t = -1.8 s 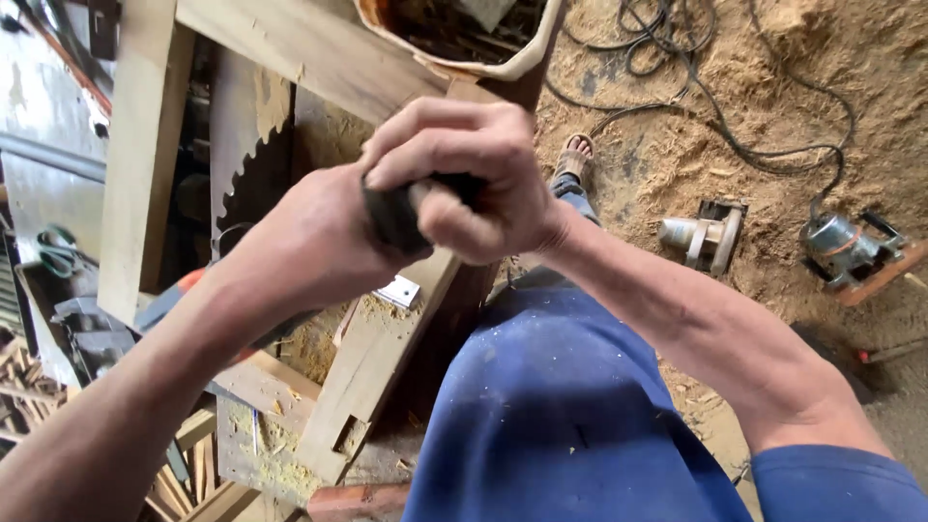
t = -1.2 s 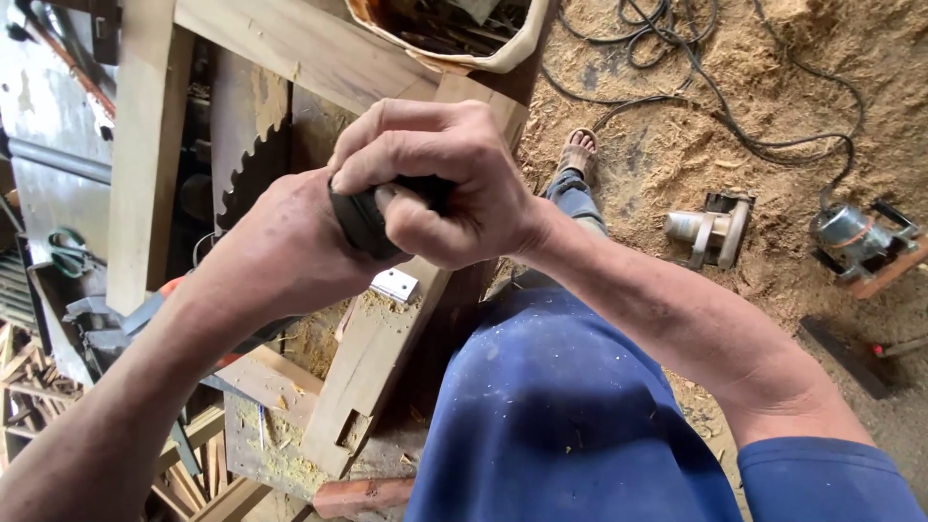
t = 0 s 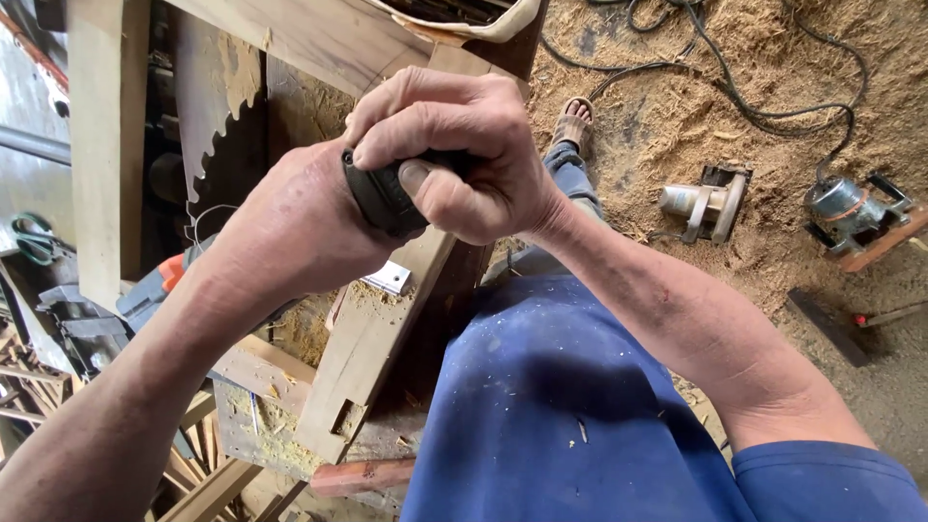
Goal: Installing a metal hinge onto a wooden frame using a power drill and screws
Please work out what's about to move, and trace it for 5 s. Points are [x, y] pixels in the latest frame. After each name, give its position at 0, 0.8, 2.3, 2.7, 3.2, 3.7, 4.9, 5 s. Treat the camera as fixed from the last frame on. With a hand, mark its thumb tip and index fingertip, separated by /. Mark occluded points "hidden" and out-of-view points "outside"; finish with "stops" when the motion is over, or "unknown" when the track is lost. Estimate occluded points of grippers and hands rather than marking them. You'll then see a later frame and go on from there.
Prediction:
cordless power drill: [383, 203] [376, 210] [382, 206] [348, 212] [392, 210] [394, 208] [327, 261] [337, 256]
left hand: [388, 218]/[382, 204] [401, 227]/[386, 217] [394, 227]/[392, 198] [381, 249]/[379, 238] [386, 231]/[398, 189] [394, 220]/[403, 175] [347, 275]/[348, 252] [350, 270]/[351, 251]
right hand: [408, 166]/[365, 164] [410, 165]/[362, 170] [410, 160]/[366, 162] [395, 180]/[335, 169] [424, 169]/[380, 168] [419, 168]/[379, 166] [361, 229]/[306, 224] [368, 225]/[313, 223]

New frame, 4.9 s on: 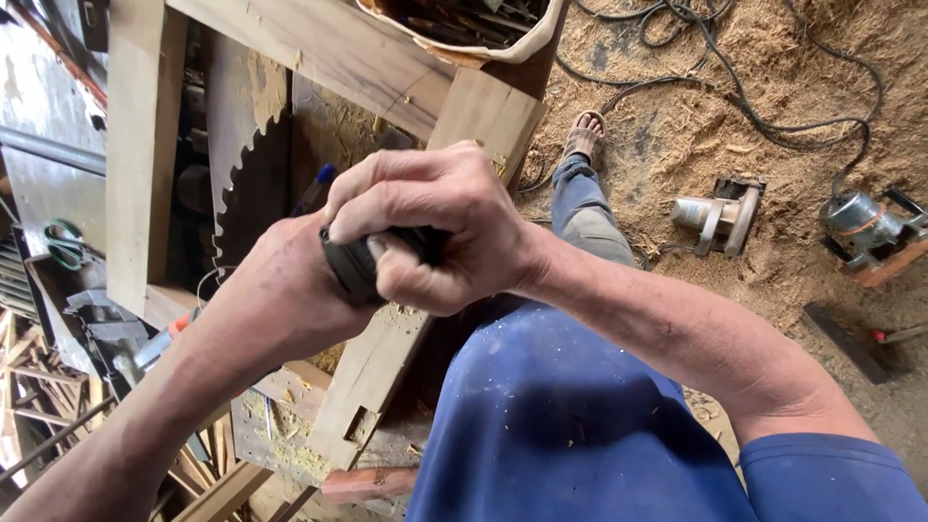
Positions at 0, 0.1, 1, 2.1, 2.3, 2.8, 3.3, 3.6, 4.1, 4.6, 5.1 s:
cordless power drill: [354, 270] [363, 265] [379, 259] [379, 256] [380, 257] [380, 257] [339, 279] [352, 276] [383, 254] [388, 250] [359, 262]
left hand: [370, 283]/[371, 261] [373, 278]/[373, 260] [403, 261]/[388, 240] [396, 266]/[388, 228] [395, 267]/[390, 226] [394, 268]/[386, 237] [363, 296]/[360, 265] [358, 289]/[365, 262] [386, 272]/[393, 220] [399, 263]/[396, 226] [382, 286]/[383, 256]
right hand: [391, 241]/[340, 236] [397, 237]/[346, 234] [402, 232]/[363, 227] [397, 233]/[363, 225] [400, 233]/[362, 226] [399, 235]/[363, 227] [374, 253]/[325, 243] [382, 246]/[331, 244] [409, 224]/[367, 222] [407, 227]/[371, 218] [392, 229]/[344, 230]

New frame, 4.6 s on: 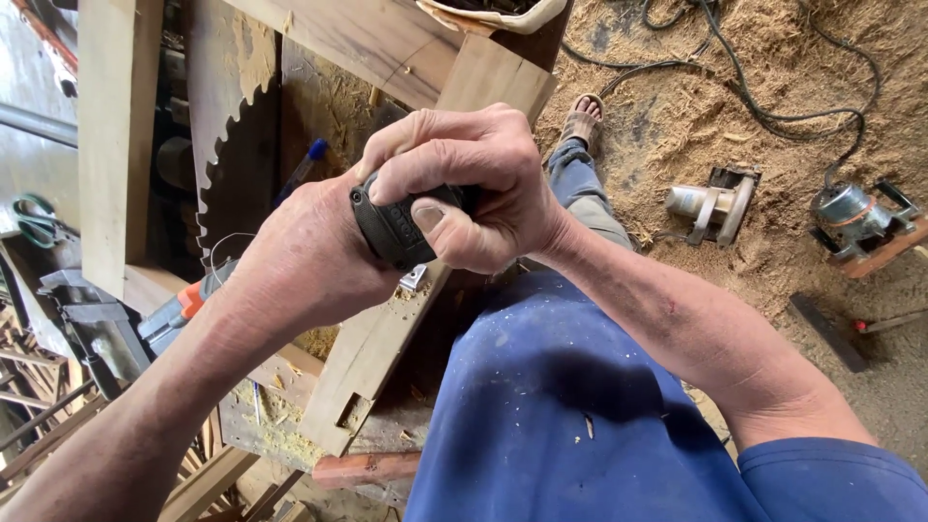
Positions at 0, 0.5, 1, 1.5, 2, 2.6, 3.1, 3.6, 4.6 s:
cordless power drill: [393, 232] [362, 245] [352, 255] [390, 240] [392, 233] [389, 235] [392, 232] [317, 282] [377, 292]
left hand: [402, 247]/[398, 206] [385, 271]/[385, 238] [363, 278]/[365, 258] [408, 245]/[396, 217] [401, 243]/[401, 209] [399, 248]/[405, 201] [400, 249]/[403, 213] [374, 298]/[367, 285] [376, 300]/[383, 259]
right hand: [420, 206]/[378, 195] [404, 208]/[350, 208] [400, 229]/[344, 219] [423, 204]/[378, 201] [424, 206]/[384, 197] [420, 206]/[382, 199] [420, 203]/[382, 200] [366, 267]/[311, 254] [412, 274]/[365, 270]

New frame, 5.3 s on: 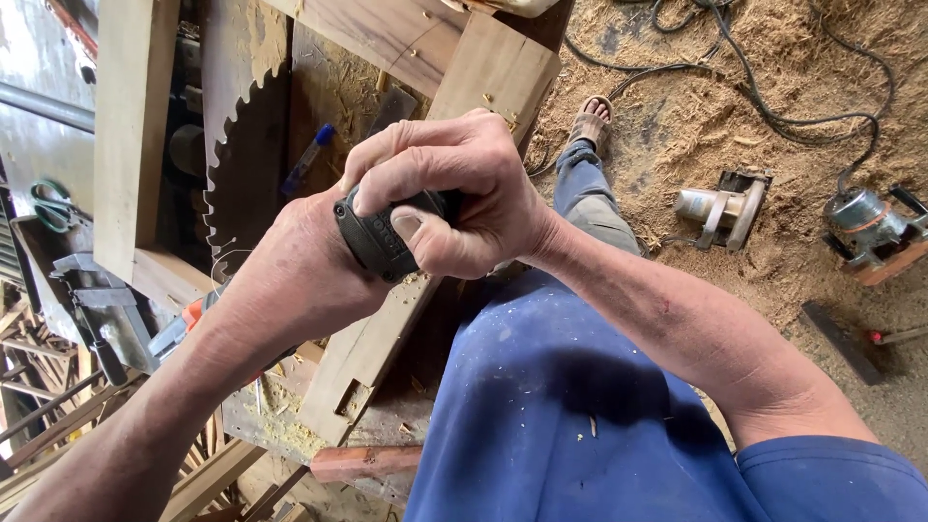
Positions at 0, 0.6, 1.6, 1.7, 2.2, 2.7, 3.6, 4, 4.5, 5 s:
cordless power drill: [376, 242] [380, 239] [355, 258] [367, 253] [378, 235] [370, 240] [344, 253] [346, 257] [379, 244] [382, 239]
left hand: [396, 250]/[393, 235] [398, 255]/[393, 239] [385, 276]/[375, 273] [388, 269]/[382, 260] [393, 255]/[394, 242] [400, 256]/[388, 246] [360, 274]/[362, 260] [356, 279]/[360, 266] [381, 259]/[391, 219] [393, 258]/[398, 225]
right hand: [402, 218]/[363, 206] [409, 213]/[369, 207] [397, 231]/[345, 230] [403, 225]/[356, 222] [411, 210]/[369, 201] [399, 212]/[357, 206] [379, 223]/[328, 216] [379, 227]/[332, 222] [411, 226]/[371, 205] [410, 204]/[373, 200]

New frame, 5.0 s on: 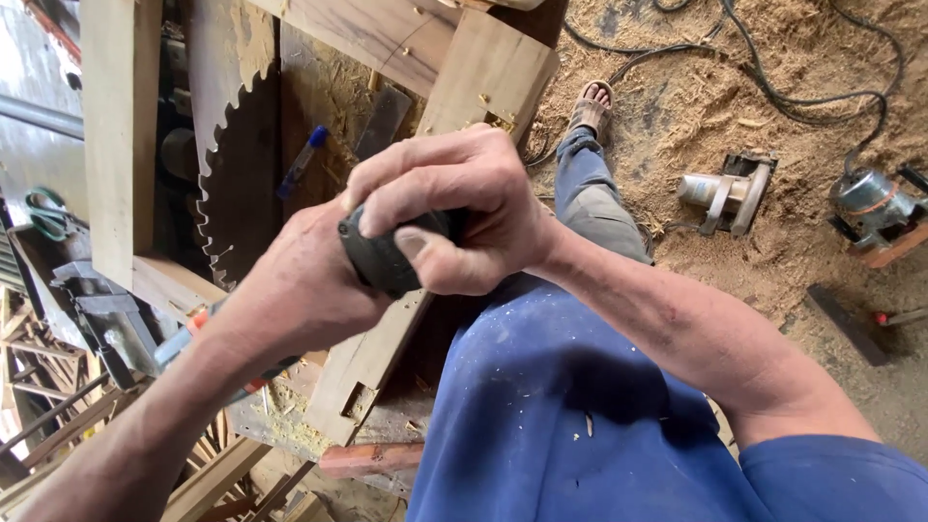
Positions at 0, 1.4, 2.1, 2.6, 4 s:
cordless power drill: [378, 260] [359, 270] [325, 302] [346, 291] [310, 320]
left hand: [391, 274]/[396, 238] [399, 284]/[389, 278] [352, 308]/[353, 306] [367, 298]/[371, 280] [349, 326]/[347, 323]
right hand: [405, 231]/[367, 226] [397, 238]/[345, 239] [354, 276]/[304, 278] [366, 267]/[327, 259] [341, 292]/[288, 293]

